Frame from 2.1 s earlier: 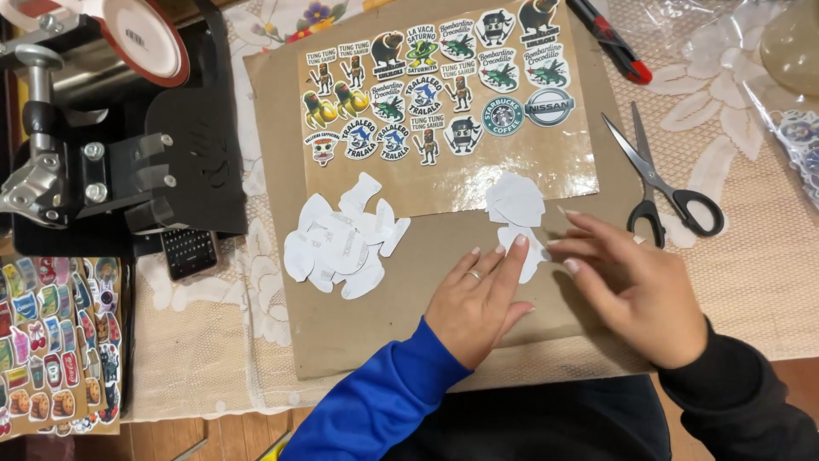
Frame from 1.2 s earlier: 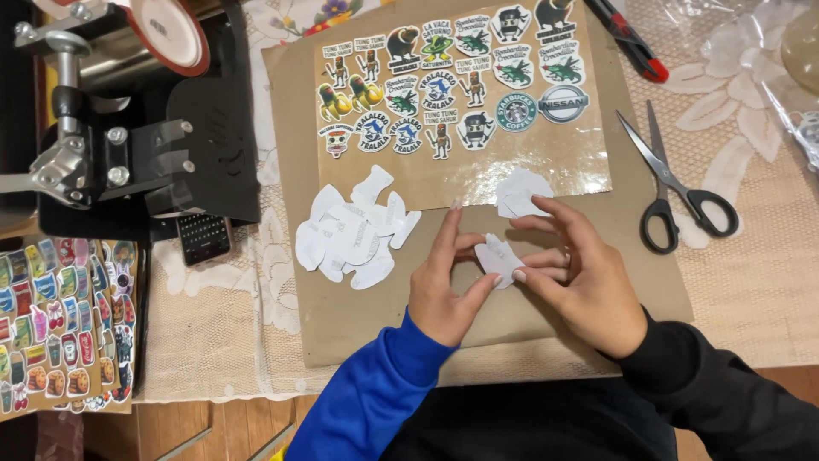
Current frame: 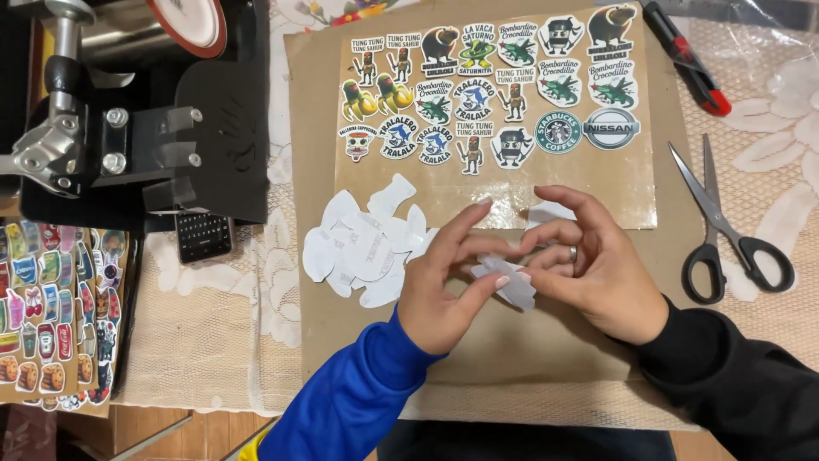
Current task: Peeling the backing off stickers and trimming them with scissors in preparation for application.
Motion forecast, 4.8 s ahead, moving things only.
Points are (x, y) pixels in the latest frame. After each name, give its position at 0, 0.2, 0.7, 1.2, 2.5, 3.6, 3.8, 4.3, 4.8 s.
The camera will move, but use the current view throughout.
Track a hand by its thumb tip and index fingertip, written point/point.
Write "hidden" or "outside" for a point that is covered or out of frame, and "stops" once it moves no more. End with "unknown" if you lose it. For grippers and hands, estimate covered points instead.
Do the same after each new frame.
white face-down sticker with scalloped edge: (508, 280) (521, 280) (517, 264) (514, 267) (364, 264) hidden hidden hidden hidden
white pointed face-down sticker: hidden hidden hidden hidden (532, 245) (532, 245) (536, 248) (541, 248) (540, 277)
left hand: (503, 276)/(486, 204) (506, 273)/(489, 212) (493, 268)/(452, 197) (498, 278)/(463, 215) (363, 278)/(355, 253) (533, 279)/(525, 234) (543, 272)/(527, 208) (517, 255)/(511, 254) (515, 255)/(515, 244)
right hand: (526, 275)/(536, 193) (522, 277)/(529, 197) (526, 286)/(533, 285) (521, 276)/(526, 271) (546, 247)/(541, 241) (646, 185)/(641, 180) (630, 183)/(620, 163) (607, 190)/(604, 180) (575, 207)/(566, 214)

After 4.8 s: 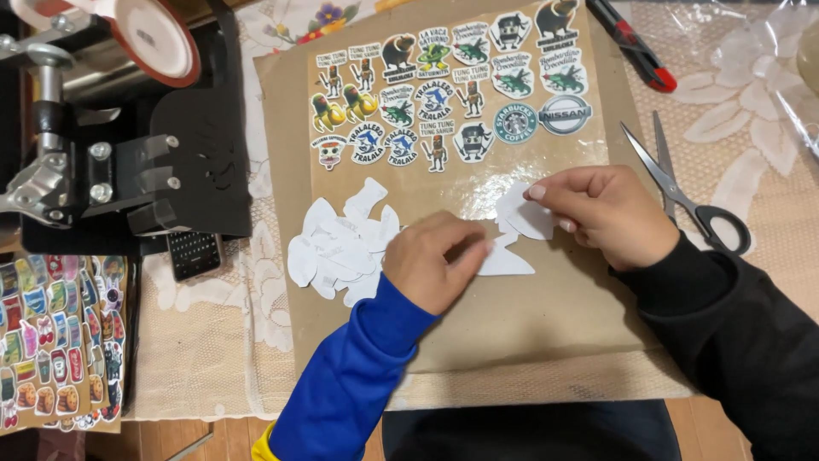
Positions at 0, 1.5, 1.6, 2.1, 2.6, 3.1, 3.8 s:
white curved face-down sticker: (526, 209) (483, 225) (485, 223) (494, 227) (496, 217) (502, 228) (506, 230)
left hand: (485, 242)/(485, 232) (472, 242)/(455, 175) (457, 220)/(458, 172) (484, 244)/(492, 195) (477, 239)/(485, 204) (491, 248)/(496, 214) (496, 251)/(499, 215)
right hand: (535, 191)/(530, 199) (530, 216)/(508, 213) (527, 225)/(511, 216) (512, 236)/(505, 226) (516, 233)/(511, 224) stops

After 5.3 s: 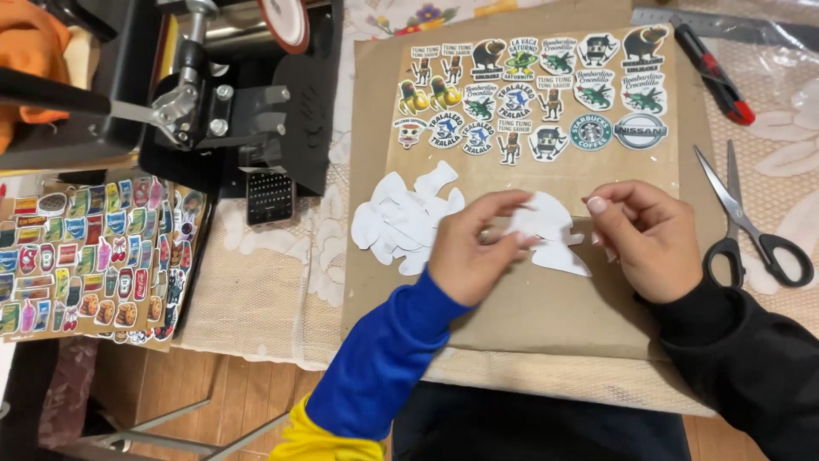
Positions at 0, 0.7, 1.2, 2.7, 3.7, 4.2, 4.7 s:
black-handled scissors: (737, 220) (737, 220) (737, 220) (725, 204) (629, 374) (607, 374) (609, 369)
white curved face-down sticker: (522, 224) (425, 235) hidden hidden hidden hidden hidden
strip of clear tape: hidden hidden hidden (476, 263) (568, 301) stops
left hand: (523, 237)/(529, 199) (423, 230)/(420, 218) (240, 176)/(238, 159) (454, 277)/(450, 275) (534, 301)/(532, 298) (540, 301)/(535, 301) (544, 297)/(538, 300)
right hand: (594, 202)/(591, 207) (580, 212)/(577, 212) (582, 213)/(577, 212) (712, 248)/(710, 210) (583, 444)/(605, 394) (553, 429)/(584, 388) (555, 418)/(583, 380)

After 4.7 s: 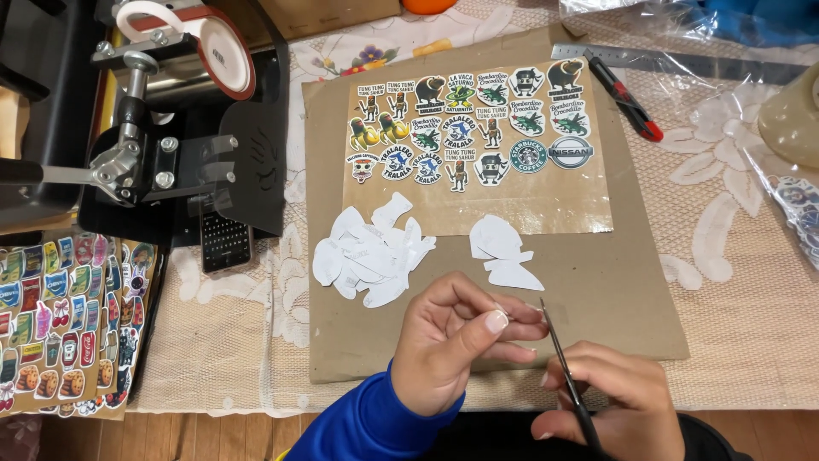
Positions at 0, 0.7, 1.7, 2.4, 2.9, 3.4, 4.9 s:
black-handled scissors: (567, 379) (559, 347) (629, 222) (645, 227) stops
strip of clear tape: (526, 321) (486, 296) hidden hidden hidden hidden hidden
left hand: (501, 317)/(498, 319) (489, 317)/(424, 218) (470, 279)/(414, 216) (511, 308)/(462, 226) (508, 304)/(462, 225) (503, 301)/(463, 226) (456, 290)/(424, 209)
right hand: (527, 432)/(549, 390) (560, 347)/(569, 336) (638, 257)/(628, 237) (501, 254)/(487, 217) (505, 257)/(493, 214) (505, 241)/(498, 204) (514, 229)/(501, 218)

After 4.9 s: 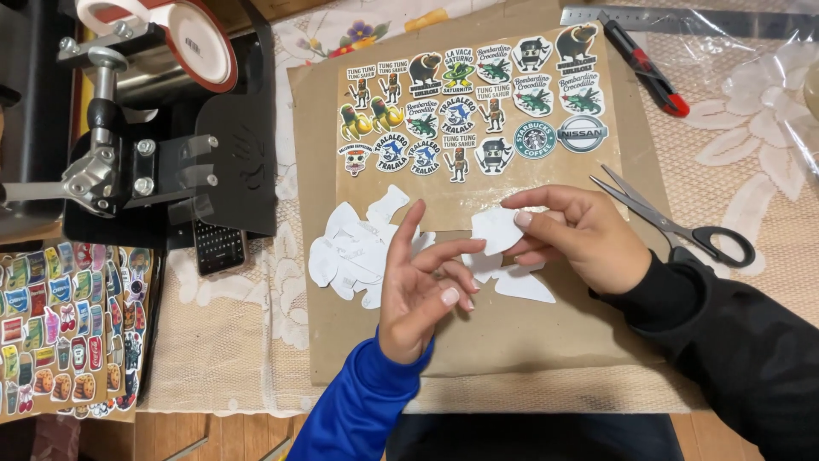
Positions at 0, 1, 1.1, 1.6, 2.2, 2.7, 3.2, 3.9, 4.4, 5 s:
black-handled scissors: (665, 227) (665, 227) (665, 227) (665, 227) (665, 227) (665, 227) (665, 227) (579, 402) (569, 392) (574, 348)
white rounded face-down sticker: (496, 229) (495, 236) (496, 235) (499, 234) (504, 235) (437, 272) hidden hidden hidden hidden
strip of clear tape: hidden hidden hidden hidden hidden hidden (434, 266) (517, 324) (520, 322) hidden
left hand: (453, 294)/(418, 204) (449, 298)/(419, 208) (451, 298)/(421, 208) (465, 304)/(426, 211) (473, 283)/(411, 220) (434, 277)/(372, 222) (423, 279)/(422, 270) (496, 330)/(502, 328) (505, 321)/(507, 319) (483, 298)/(448, 224)
right hand: (516, 223)/(504, 209) (516, 241)/(506, 207) (519, 240)/(509, 206) (518, 242)/(512, 206) (510, 244)/(517, 200) (506, 245)/(494, 209) (703, 265)/(693, 221) outside/(554, 414) (537, 449)/(550, 400) (591, 335)/(594, 312)

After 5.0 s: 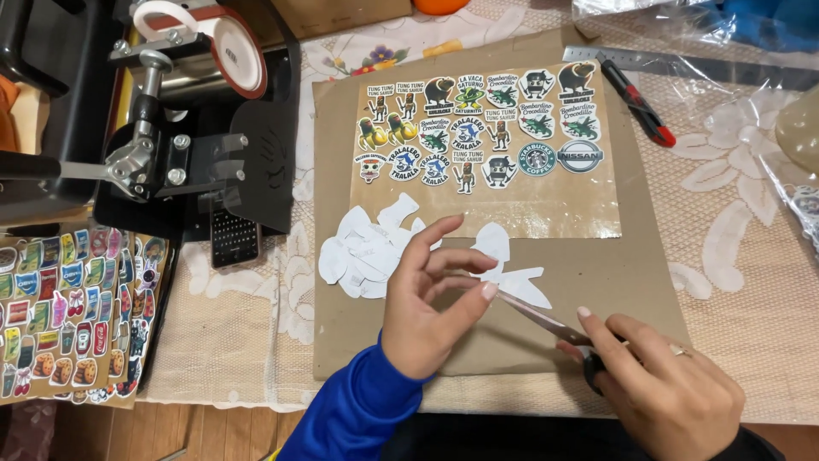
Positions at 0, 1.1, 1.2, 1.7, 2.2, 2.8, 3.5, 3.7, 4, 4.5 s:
black-handled scissors: (573, 338) (630, 241) (630, 241) (630, 241) (630, 241) (630, 241) (630, 241) (630, 241) (623, 242) (631, 250)
white pointed face-down sticker: (523, 287) (523, 287) (524, 286) (518, 272) (514, 263) (523, 260) (507, 267) (495, 271) (430, 286) (429, 271)
left hand: (492, 289)/(461, 221) (474, 297)/(425, 228) (492, 306)/(462, 248) (500, 334)/(451, 247) (476, 344)/(451, 244) (499, 344)/(460, 248) (517, 280)/(446, 212) (486, 270)/(418, 214) (420, 284)/(392, 238) (464, 310)/(470, 305)
right hand: (588, 336)/(591, 312) (568, 292)/(560, 263) (527, 318)/(532, 260) (527, 274)/(531, 273) (529, 270)/(505, 263) (528, 271)/(509, 257) (519, 279)/(499, 265) (516, 269)/(491, 257) (619, 268)/(620, 233) (578, 298)/(574, 288)

